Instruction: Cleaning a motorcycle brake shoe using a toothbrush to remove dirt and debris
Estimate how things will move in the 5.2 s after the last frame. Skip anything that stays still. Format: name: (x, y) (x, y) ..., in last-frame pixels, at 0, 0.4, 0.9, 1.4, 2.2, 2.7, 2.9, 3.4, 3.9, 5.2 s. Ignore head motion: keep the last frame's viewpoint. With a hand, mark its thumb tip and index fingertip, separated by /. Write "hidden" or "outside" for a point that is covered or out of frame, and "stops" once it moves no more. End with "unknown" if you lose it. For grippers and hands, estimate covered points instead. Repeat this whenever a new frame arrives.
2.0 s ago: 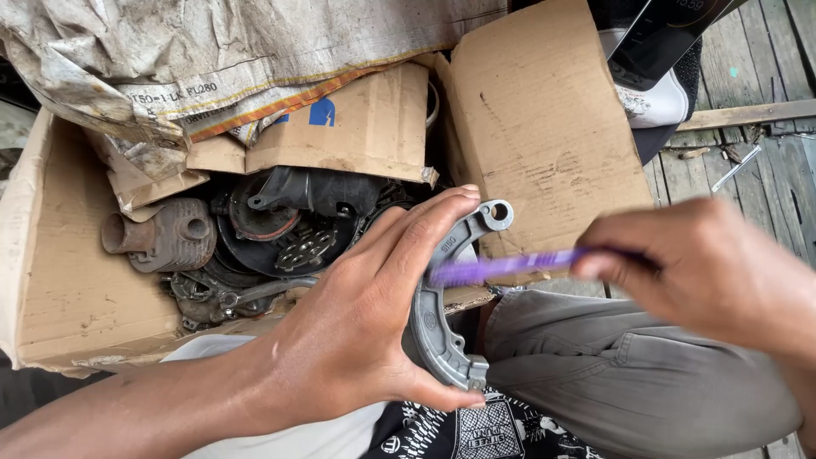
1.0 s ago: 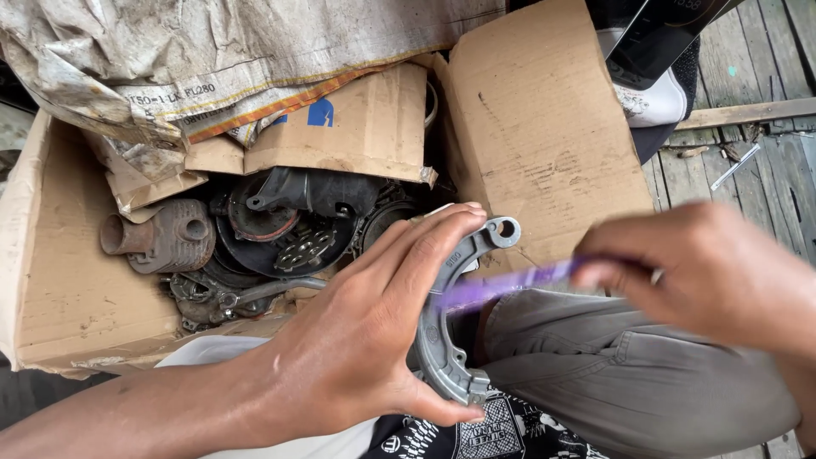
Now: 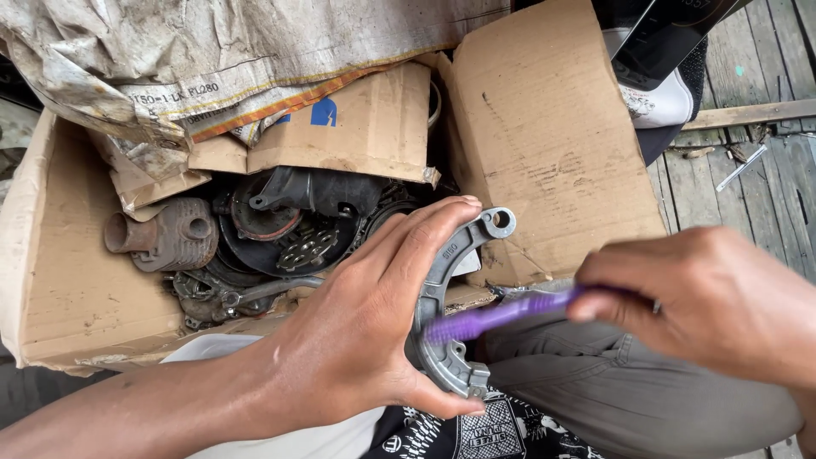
gray metal brake shoe: (431, 293) (432, 296) (433, 305) (425, 289) (364, 252) (349, 254) (319, 258) (325, 254) (346, 256) (421, 282)
purple toothbrush: (542, 303) (560, 256) (553, 279) (561, 317) (586, 289) (563, 284) (571, 283) (572, 289) (579, 292) (581, 208)
left hand: (483, 421)/(471, 210) (484, 418)/(477, 213) (485, 424)/(474, 212) (480, 403)/(458, 200) (497, 313)/(346, 155) (490, 260)/(322, 156) (472, 297)/(293, 155) (477, 315)/(284, 147) (511, 313)/(309, 153) (507, 412)/(439, 173)
right hand: (576, 313)/(587, 303) (598, 275)/(607, 265) (585, 290)/(590, 281) (593, 328)/(587, 312) (630, 305)/(612, 275) (589, 290)/(578, 272) (600, 292)/(585, 282) (596, 298)/(578, 279) (599, 299)/(582, 285) (606, 218)/(600, 209)

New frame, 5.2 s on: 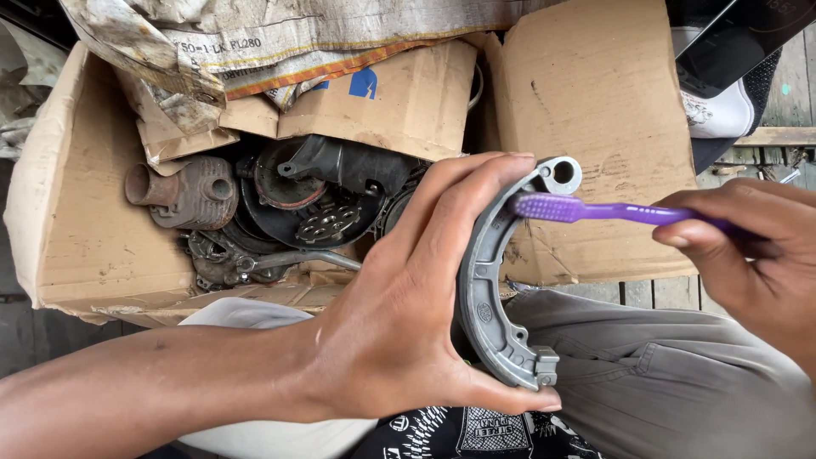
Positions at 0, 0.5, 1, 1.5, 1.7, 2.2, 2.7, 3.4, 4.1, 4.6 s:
gray metal brake shoe: (482, 269) (486, 287) (487, 282) (492, 304) (489, 300) (488, 280) (493, 289) (483, 270) stops
purple toothbrush: (637, 213) (595, 304) (639, 236) (638, 248) (622, 274) (598, 306) (589, 323) (628, 233) (629, 227) (621, 236)
left hand: (555, 414)/(522, 156) (550, 430)/(533, 187) (555, 432)/(534, 172) outside/(552, 185) outside/(544, 185) (529, 410)/(539, 182) (525, 423)/(549, 193) (535, 405)/(538, 169) (530, 394)/(535, 171) (531, 404)/(540, 174)
right hand: (667, 226)/(657, 217) (618, 320)/(606, 295) (664, 250)/(646, 244) (655, 258)/(643, 237) (645, 292)/(631, 277) (625, 322)/(620, 291) (614, 338)/(605, 306) (657, 262)/(650, 251) (667, 257)/(660, 246) (655, 264)/(655, 249)

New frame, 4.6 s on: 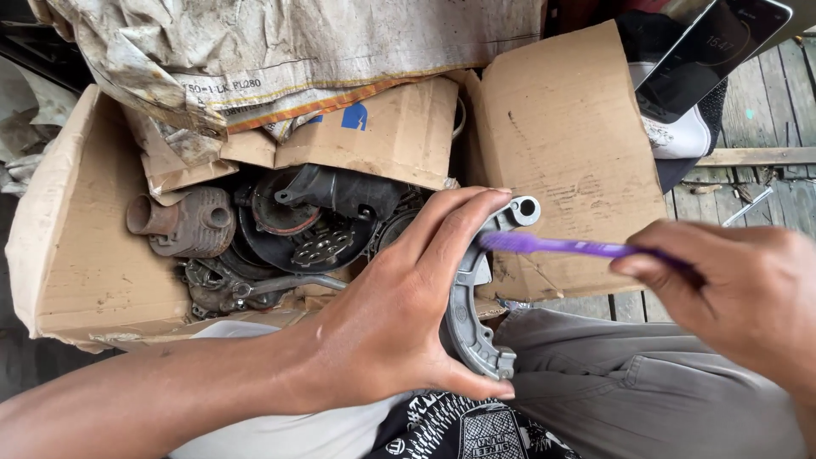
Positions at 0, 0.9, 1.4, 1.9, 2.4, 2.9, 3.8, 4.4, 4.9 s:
purple toothbrush: (592, 249) (590, 256) (594, 249) (591, 257) (595, 253) (597, 253) (626, 252) (671, 190) (649, 235)
left hand: (512, 404)/(506, 193) (514, 410)/(498, 189) (514, 418)/(504, 195) (516, 415)/(508, 198) (513, 412)/(500, 195) (514, 416)/(504, 198) (516, 419)/(496, 197) (515, 421)/(492, 204) (516, 430)/(491, 202)
right hand: (622, 273)/(624, 260) (621, 282)/(621, 272) (630, 275)/(631, 265) (624, 284)/(630, 261) (631, 287)/(631, 265) (631, 282)/(631, 266) (656, 275)/(657, 269) (693, 218)/(697, 199) (666, 250)/(663, 243)

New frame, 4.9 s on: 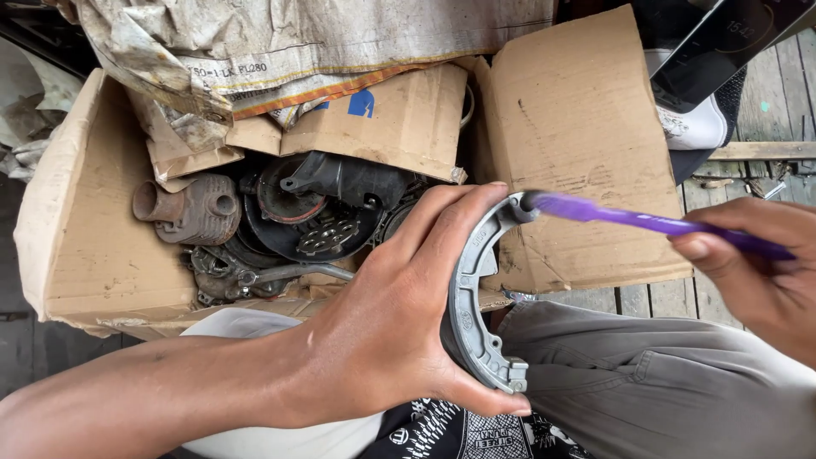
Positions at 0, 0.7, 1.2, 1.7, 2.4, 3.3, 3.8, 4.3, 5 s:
gray metal brake shoe: (465, 283) (461, 257) (471, 258) (459, 243) (459, 239) (461, 257) (465, 269) (468, 271) (475, 280)
purple toothbrush: (660, 224) (599, 219) (571, 223) (575, 231) (584, 231) (617, 231) (591, 244) (579, 304) (572, 320)
left hand: (523, 420)/(502, 187) (533, 390)/(489, 155) (540, 376)/(496, 165) (532, 354)/(478, 155) (533, 355)/(475, 144) (529, 386)/(491, 153) (529, 399)/(503, 170) (530, 403)/(507, 172) (524, 409)/(519, 183)
right hand: (678, 240)/(675, 233) (634, 243)/(653, 277) (591, 262)/(596, 278) (603, 280)/(616, 290) (613, 278)/(614, 290) (665, 251)/(632, 254) (635, 266)/(622, 259) (617, 313)/(599, 297) (613, 324)/(597, 303)

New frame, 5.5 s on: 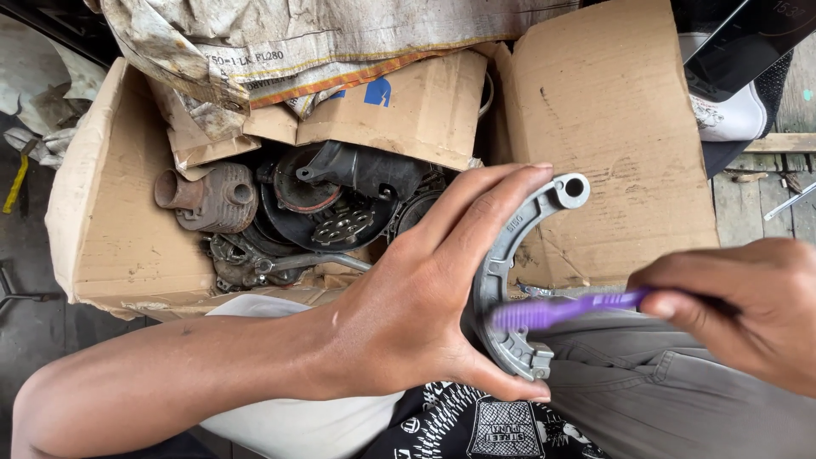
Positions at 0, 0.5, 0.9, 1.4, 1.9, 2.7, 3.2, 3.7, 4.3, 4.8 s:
gray metal brake shoe: (493, 269) (478, 253) (467, 248) (470, 246) (473, 247) (466, 243) stops
purple toothbrush: (604, 301) (644, 302) (659, 302) (655, 305) (649, 295) (652, 290) (661, 296) (665, 293) (657, 289) (665, 300)
left hand: (543, 406)/(541, 171) (558, 394)/(519, 140) (553, 392)/(496, 132) (552, 385)/(497, 132) (549, 382)/(500, 135) (549, 382)/(493, 130) (548, 379)/(488, 130) (549, 384)/(492, 131) (550, 382)/(492, 128) (548, 381)/(484, 127)
right hand: (648, 308)/(629, 290) (687, 299)/(658, 301) (699, 304)/(669, 303) (693, 307)/(664, 305) (692, 302)/(660, 289) (692, 297)/(656, 281) (705, 299)/(674, 287) (710, 295)/(678, 290) (698, 295)/(664, 288) (707, 301)/(675, 299)

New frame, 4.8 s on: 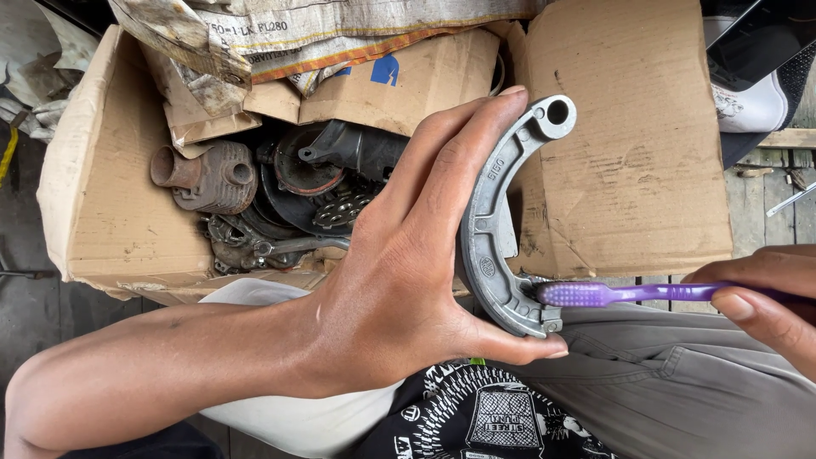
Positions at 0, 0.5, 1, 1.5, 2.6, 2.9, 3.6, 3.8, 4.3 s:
right hand: (720, 293)/(685, 291) (727, 287)/(692, 283) (718, 292)/(683, 280) (715, 295)/(681, 278) (740, 303)/(704, 285) (741, 303)/(702, 288) (741, 297)/(708, 279) (744, 301)/(710, 282) (744, 305)/(705, 294)

